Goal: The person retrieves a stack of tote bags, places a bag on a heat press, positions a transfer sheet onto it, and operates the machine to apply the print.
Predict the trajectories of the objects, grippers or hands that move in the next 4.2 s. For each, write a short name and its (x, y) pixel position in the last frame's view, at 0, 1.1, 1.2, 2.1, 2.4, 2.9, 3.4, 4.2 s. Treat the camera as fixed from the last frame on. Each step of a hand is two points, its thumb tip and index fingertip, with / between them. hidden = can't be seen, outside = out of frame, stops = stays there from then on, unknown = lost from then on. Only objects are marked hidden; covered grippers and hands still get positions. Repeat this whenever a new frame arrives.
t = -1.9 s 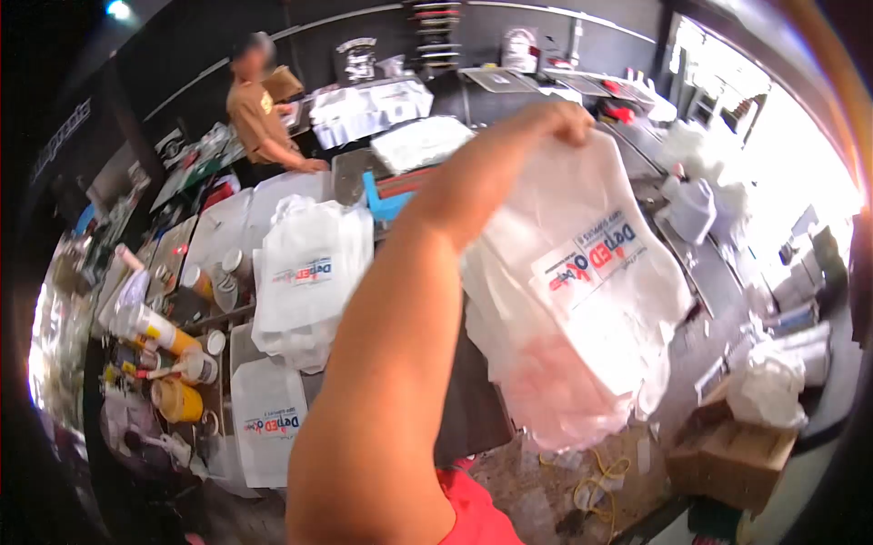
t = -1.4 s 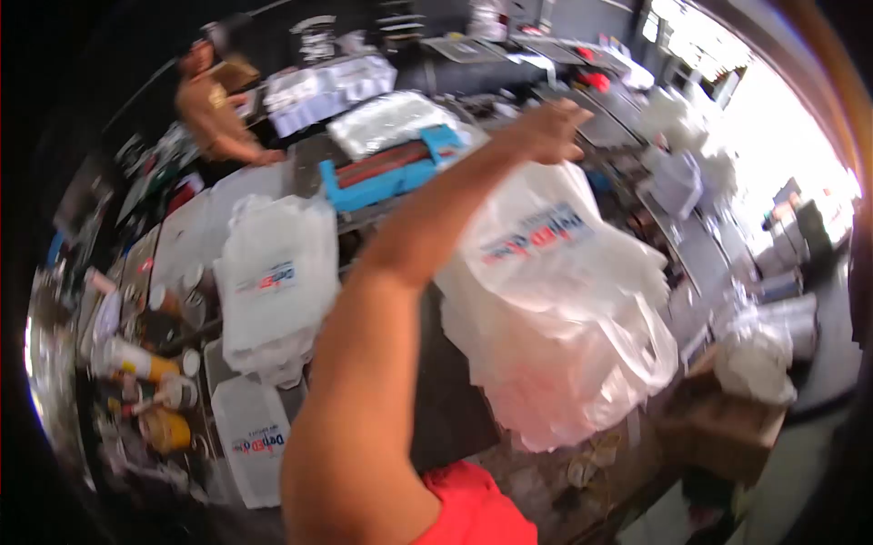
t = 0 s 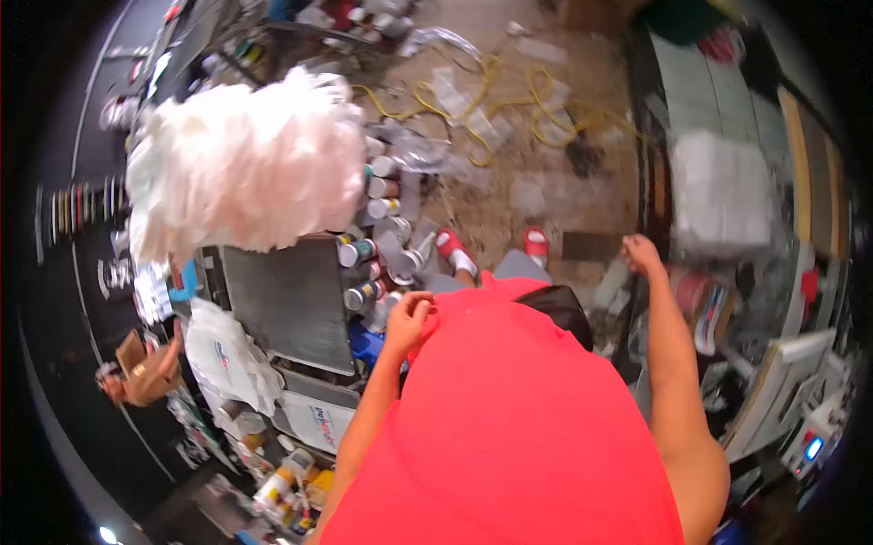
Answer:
left hand: (421, 298)/(426, 294) (466, 320)/(461, 322) (468, 319)/(462, 321) (469, 320)/(464, 321) (468, 321)/(464, 323) (470, 319)/(466, 322) (466, 329)/(463, 326) (417, 355)/(421, 347)
right hand: (621, 237)/(623, 245) (584, 270)/(584, 274) (583, 269)/(583, 273) (590, 265)/(590, 269) (589, 266)/(588, 270) (589, 267)/(588, 272) (594, 251)/(592, 254) (515, 224)/(514, 227)

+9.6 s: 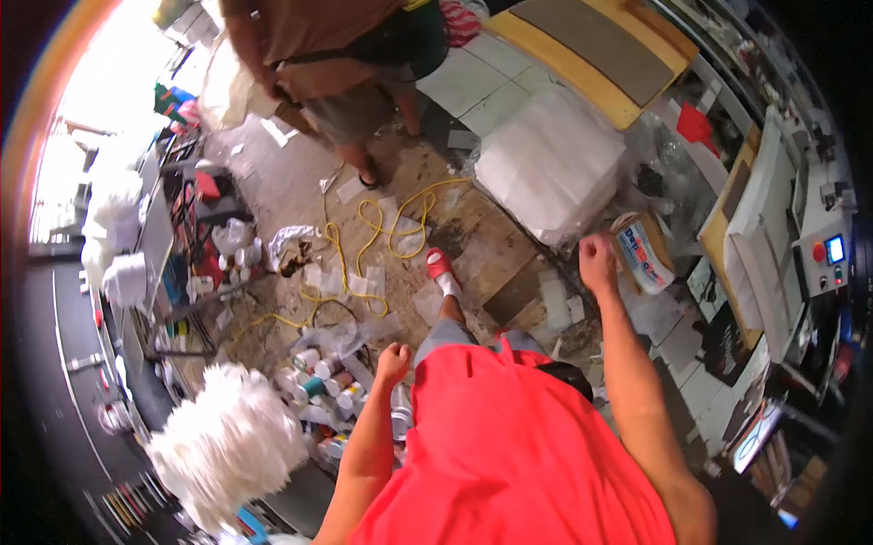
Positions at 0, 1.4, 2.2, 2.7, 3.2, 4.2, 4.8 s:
left hand: (406, 342)/(407, 349) (419, 243)/(409, 250) (422, 271)/(418, 278) (404, 282)/(403, 292) (425, 376)/(425, 385) (360, 270)/(358, 281) (387, 246)/(381, 258)
right hand: (584, 240)/(585, 241) (564, 58)/(573, 52) (563, 56)/(566, 47) (557, 53)/(564, 42) (565, 211)/(565, 202) (572, 225)/(570, 231) (571, 190)/(585, 203)

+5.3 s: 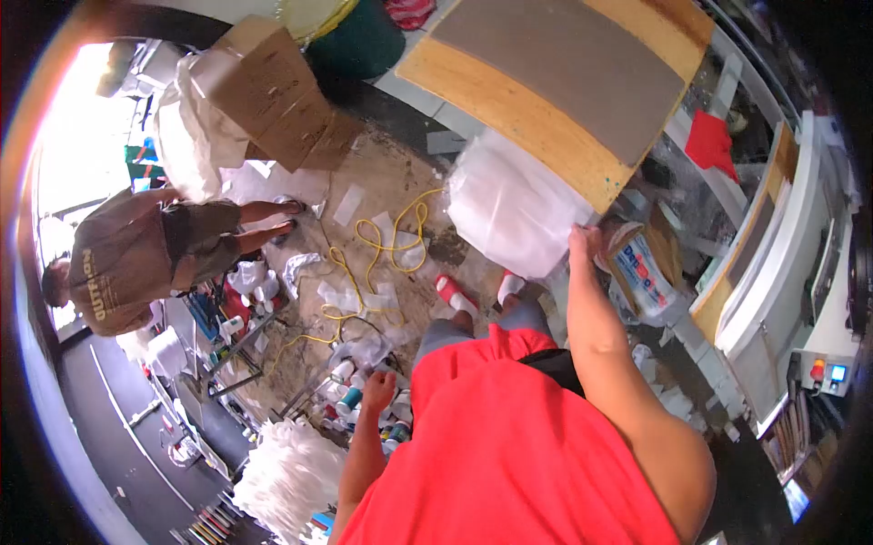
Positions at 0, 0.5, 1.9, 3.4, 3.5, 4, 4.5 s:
plain white tote bag: (516, 204) (500, 226) (309, 389) (298, 396) (300, 396) (318, 369) (369, 306)
left hand: (394, 370)/(392, 375) (380, 356)/(378, 359) (266, 345)/(271, 326) (256, 352)/(270, 342) (257, 353)/(271, 342) (271, 349)/(270, 340) (256, 418)/(250, 417)
right hand: (575, 221)/(581, 224) (586, 221)/(600, 212) (313, 402)/(309, 380) (288, 392)/(300, 375) (293, 390)/(305, 372) (321, 339)/(329, 328) (399, 290)/(404, 287)

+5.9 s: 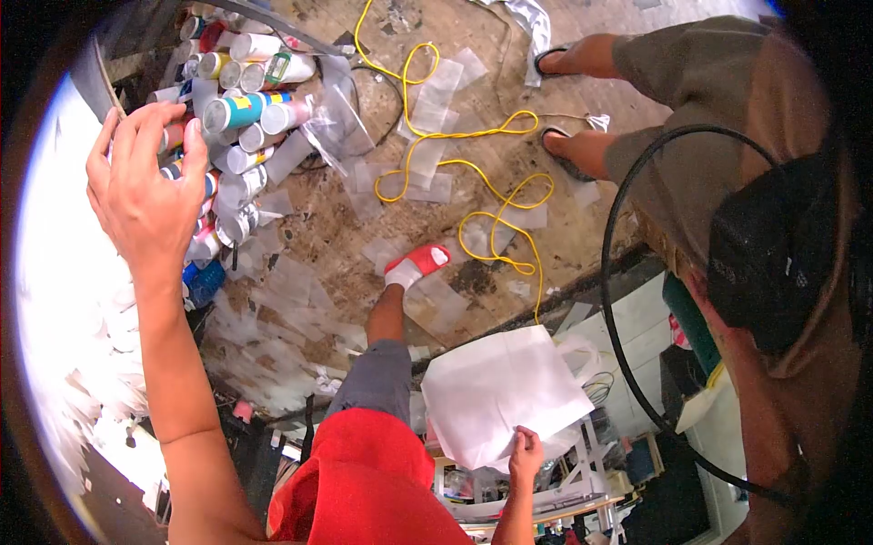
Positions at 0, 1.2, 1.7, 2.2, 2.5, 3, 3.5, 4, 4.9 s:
plain white tote bag: (502, 395) (486, 390) (485, 390) (484, 395) (482, 395) (481, 395) (479, 396) (480, 402) outside
right hand: (520, 430)/(519, 426) (503, 423)/(504, 419) (499, 425)/(500, 421) (496, 431)/(494, 423) (495, 433)/(494, 424) (494, 434)/(493, 423) (493, 436)/(491, 425) (491, 442)/(491, 430) outside

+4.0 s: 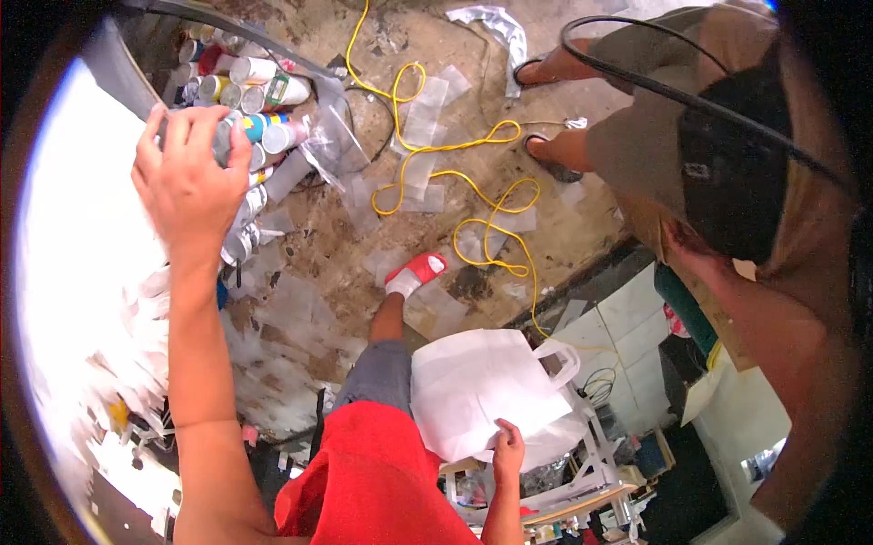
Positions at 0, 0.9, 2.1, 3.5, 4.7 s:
plain white tote bag: (486, 391) (552, 532) outside outside outside
left hand: (230, 125)/(221, 107) (466, 277)/(434, 253) outside outside outside
right hand: (500, 429)/(499, 417) outside/(561, 539) outside outside outside

